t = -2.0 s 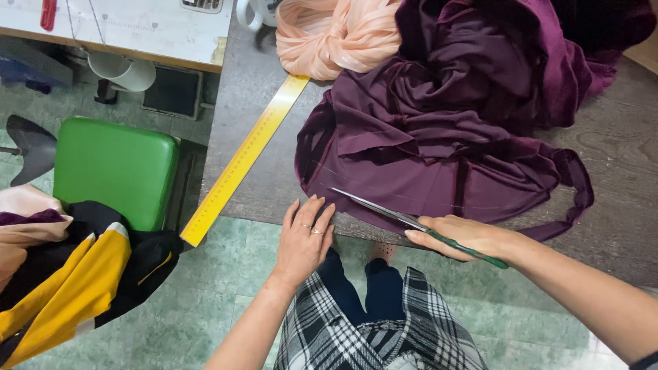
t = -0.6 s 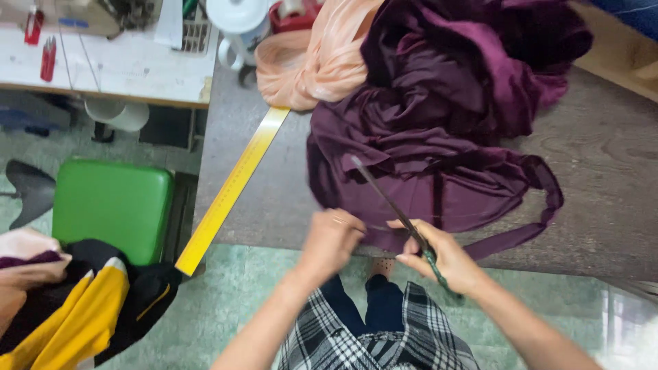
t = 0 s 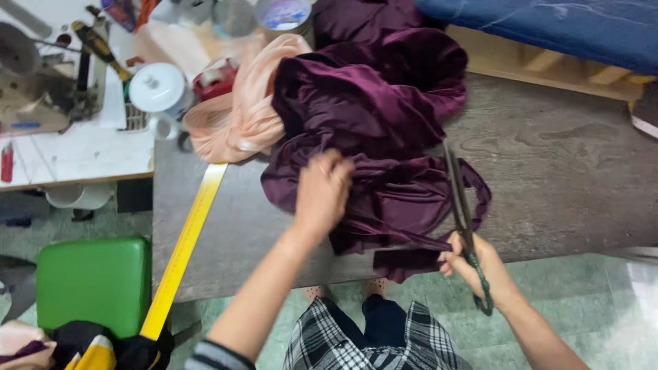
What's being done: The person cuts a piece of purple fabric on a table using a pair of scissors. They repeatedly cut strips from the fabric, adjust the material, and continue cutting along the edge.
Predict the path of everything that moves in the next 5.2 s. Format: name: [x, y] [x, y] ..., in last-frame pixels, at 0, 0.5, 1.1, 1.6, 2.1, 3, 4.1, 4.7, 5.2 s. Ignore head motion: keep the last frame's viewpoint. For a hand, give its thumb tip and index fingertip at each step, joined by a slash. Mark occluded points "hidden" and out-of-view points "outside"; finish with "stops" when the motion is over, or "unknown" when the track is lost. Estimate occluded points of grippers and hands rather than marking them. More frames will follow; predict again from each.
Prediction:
green-handled tailor scissors: [465, 228] [568, 212] [602, 161] [544, 207] [537, 205] [561, 206] [604, 145] [480, 219] [405, 194]
purple velvet fabric: [370, 144] [383, 137] [371, 132] [385, 137] [371, 145] [396, 126] [387, 116] [378, 166] [360, 164]
left hand: [346, 176]/[351, 163] [323, 121]/[334, 106] [390, 246]/[407, 208] [182, 204]/[181, 184] [331, 244]/[303, 187] [393, 180]/[397, 168] unknown
right hand: [447, 253]/[456, 254] [545, 230]/[549, 226] [576, 182]/[584, 179] [531, 228]/[533, 227] [525, 226]/[529, 222] [549, 226]/[555, 225] [565, 177]/[576, 176] [485, 232]/[475, 222] [417, 206]/[414, 196]

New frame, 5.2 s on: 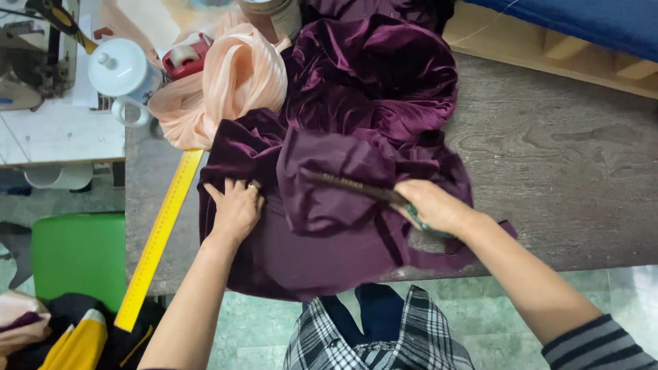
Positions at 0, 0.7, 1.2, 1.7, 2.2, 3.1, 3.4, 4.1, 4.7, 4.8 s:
green-handled tailor scissors: [386, 195] [403, 263] [393, 243] [373, 212] [385, 231] [492, 226] [464, 237] [443, 242] stops
purple velvet fabric: [339, 159] [333, 153] [324, 156] [333, 138] [325, 144] [331, 160] [329, 162] stops
left hand: [261, 201]/[258, 189] [244, 232]/[244, 206] [220, 279]/[206, 289] [199, 268]/[193, 240] [231, 223]/[216, 196] [355, 287]/[355, 263] [357, 290]/[359, 267] stops
right hand: [398, 209]/[396, 198] [436, 269]/[404, 247] [396, 254]/[385, 230] [384, 216]/[386, 215] [397, 235]/[392, 225] [500, 242]/[517, 235] [465, 253]/[481, 246] [443, 257]/[459, 247] [446, 257]/[468, 250] [440, 259]/[461, 252]

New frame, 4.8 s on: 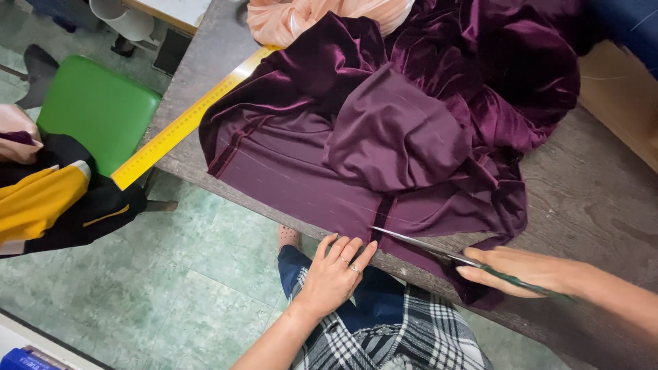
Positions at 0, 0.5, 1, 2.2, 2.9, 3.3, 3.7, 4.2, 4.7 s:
green-handled tailor scissors: [467, 260] [444, 253] [445, 255] [407, 244] [393, 241] [371, 233] [363, 231] [344, 223] [340, 221]
purple velvet fabric: [398, 128] [395, 126] [394, 125] [387, 123] [385, 121] [383, 118] [380, 116] [379, 114] [375, 110]
left hand: [357, 264]/[374, 243] [341, 258]/[352, 239] [339, 258]/[352, 239] [301, 242]/[307, 220] [292, 239]/[300, 215] [255, 215]/[259, 196] [253, 215]/[258, 195] [250, 213]/[254, 194] [245, 211]/[249, 190]
right hand: [461, 275]/[484, 278] [437, 264]/[451, 268] [434, 267]/[445, 270] [395, 252]/[417, 261] [381, 249]/[404, 261] [358, 238]/[381, 251] [350, 238]/[373, 250] [327, 227]/[353, 242] [327, 228]/[352, 242]

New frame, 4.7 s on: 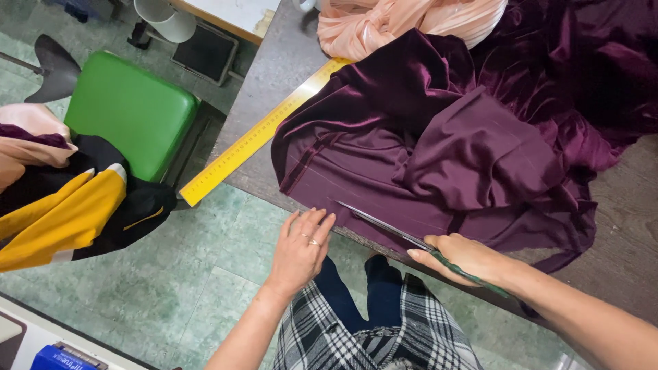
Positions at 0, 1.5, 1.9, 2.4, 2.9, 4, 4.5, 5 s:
green-handled tailor scissors: [424, 246] [375, 230] [368, 227] [376, 228] [434, 229] outside outside outside
purple velvet fabric: [470, 139] [454, 131] [453, 133] [463, 132] [515, 128] [583, 155] [555, 153] [586, 164]
left hand: [326, 234]/[332, 215] [283, 206]/[285, 186] [283, 205]/[283, 187] [293, 196]/[290, 179] [428, 239]/[427, 239] [592, 150]/[622, 156] [531, 249]/[564, 217] [596, 270]/[561, 227]
right hand: [414, 253]/[434, 265] [362, 232]/[385, 249] [356, 229]/[376, 244] [370, 240]/[390, 249] [408, 252]/[428, 240] outside outside outside

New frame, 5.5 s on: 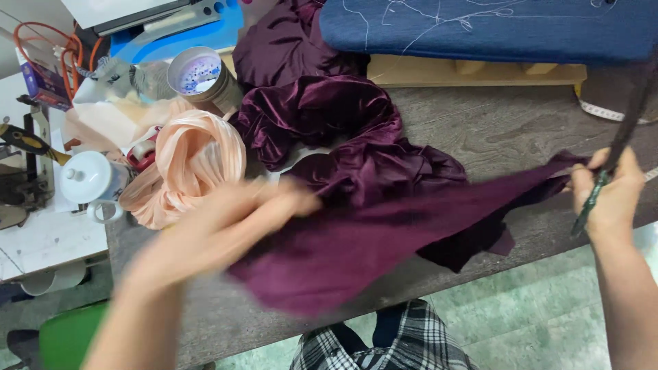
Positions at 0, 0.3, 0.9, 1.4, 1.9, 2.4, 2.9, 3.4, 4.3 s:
green-handled tailor scissors: [617, 149] [583, 149] [586, 111] [451, 238] [382, 216] [406, 240] [426, 243] [391, 238] [499, 227]
purple velvet fabric: [355, 190] [369, 188] [323, 124] [329, 173] [321, 174] [312, 171] [316, 180] [309, 175] [307, 188]
left hand: [296, 215]/[296, 216] [359, 216]/[342, 181] [247, 146]/[216, 111] [242, 304]/[238, 306] [275, 240]/[276, 214] [264, 265]/[265, 242] [275, 287]/[265, 282] [231, 249]/[216, 228] [325, 305]/[323, 287]
right hand: [577, 167]/[594, 164] [548, 178]/[564, 178] [531, 150]/[549, 150] [451, 251]/[448, 250] [404, 222]/[380, 209] [432, 242]/[399, 227] [446, 241]/[416, 237] [408, 241]/[379, 231] [507, 241]/[523, 234]

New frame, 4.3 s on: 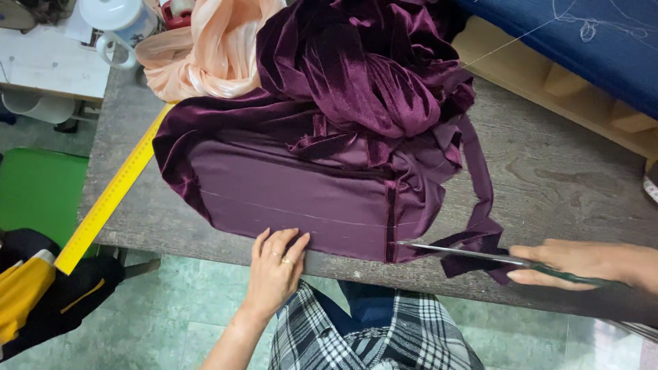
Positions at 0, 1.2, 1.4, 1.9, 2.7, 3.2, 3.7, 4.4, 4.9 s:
green-handled tailor scissors: [509, 260] [467, 255] [467, 254] [466, 253] [445, 256] [432, 255] [419, 252] [397, 249] [385, 247]
purple velvet fabric: [339, 128] [331, 138] [330, 138] [330, 138] [329, 139] [326, 137] [324, 137] stops
left hand: [302, 253]/[308, 235] [315, 267]/[325, 250] [314, 269]/[325, 250] [315, 269]/[325, 250] [313, 270]/[323, 250] [311, 270]/[320, 250] [309, 269]/[318, 249] [258, 259]/[267, 240] [237, 252]/[242, 234]
right hand: [511, 277]/[530, 277] [463, 271]/[484, 264] [463, 270]/[484, 262] [462, 268]/[485, 263] [437, 270]/[459, 274] [427, 270]/[450, 273] [412, 264]/[436, 265] [390, 263]/[414, 265] [375, 261]/[402, 263]

